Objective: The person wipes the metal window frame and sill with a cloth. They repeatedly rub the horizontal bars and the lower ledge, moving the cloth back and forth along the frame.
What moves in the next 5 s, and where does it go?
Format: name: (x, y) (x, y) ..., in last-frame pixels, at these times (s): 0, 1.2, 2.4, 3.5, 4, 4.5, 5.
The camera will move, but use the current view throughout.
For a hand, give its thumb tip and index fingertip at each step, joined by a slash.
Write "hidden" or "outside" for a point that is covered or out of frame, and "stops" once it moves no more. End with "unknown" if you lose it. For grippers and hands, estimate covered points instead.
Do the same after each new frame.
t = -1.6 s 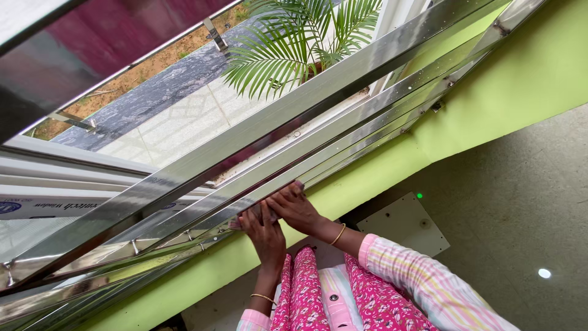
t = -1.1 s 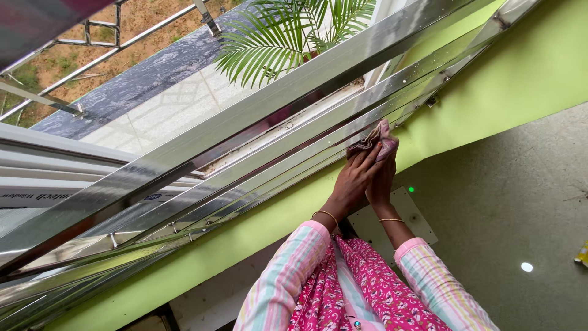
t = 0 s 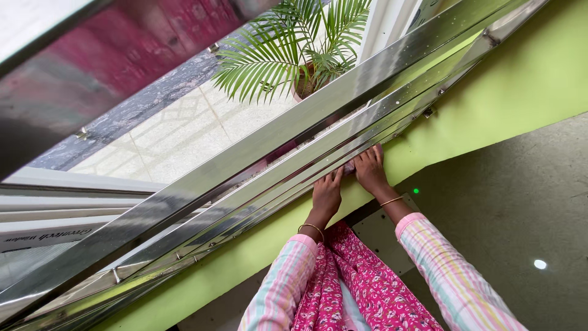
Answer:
pink patterned cloth: (350, 166) (327, 180) (516, 63) (422, 131) (344, 183) (328, 297) hidden
left hand: (336, 185)/(341, 166) (319, 188)/(319, 179) (514, 120)/(547, 90) (425, 174)/(440, 153) (353, 201)/(352, 196) (329, 301)/(295, 263) unknown
right hand: (357, 163)/(355, 153) (337, 178)/(335, 170) (476, 116)/(504, 97) (401, 147)/(422, 138) (346, 169)/(345, 166) (325, 280)/(308, 273) unknown

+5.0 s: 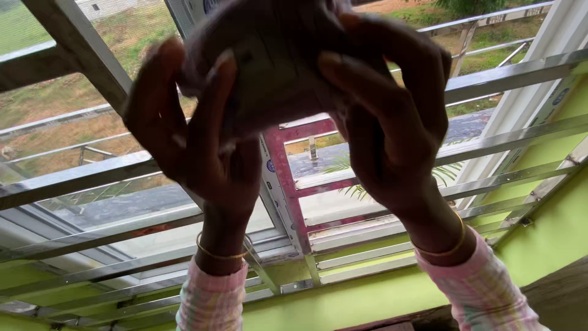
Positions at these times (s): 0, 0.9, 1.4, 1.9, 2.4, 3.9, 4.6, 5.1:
pink patterned cloth: (271, 64) (278, 179) (303, 181) (322, 249) (320, 255) (403, 282) (426, 277) (438, 269)
left hand: (245, 106)/(226, 75) (277, 202)/(269, 181) (301, 203)/(291, 183) (312, 271)/(307, 253) (308, 271)/(305, 252) (285, 188)/(251, 177) (289, 178)/(266, 159) (282, 210)/(272, 200)
right hand: (343, 90)/(333, 65) (274, 203)/(262, 191) (312, 195)/(304, 186) (317, 264)/(310, 254) (319, 269)/(309, 258) (411, 279)/(400, 277) (444, 276)/(430, 271) (464, 270)/(442, 253)

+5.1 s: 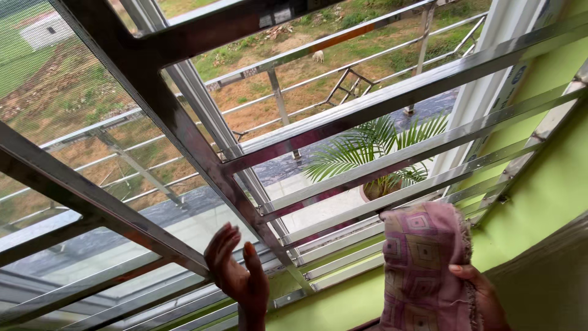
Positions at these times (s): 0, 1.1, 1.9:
pink patterned cloth: (426, 267) (306, 120) hidden
left hand: (250, 238)/(236, 230) (338, 185)/(322, 178) (358, 177)/(338, 184)
right hand: (452, 266)/(428, 248) (338, 148)/(334, 137) (362, 147)/(346, 133)

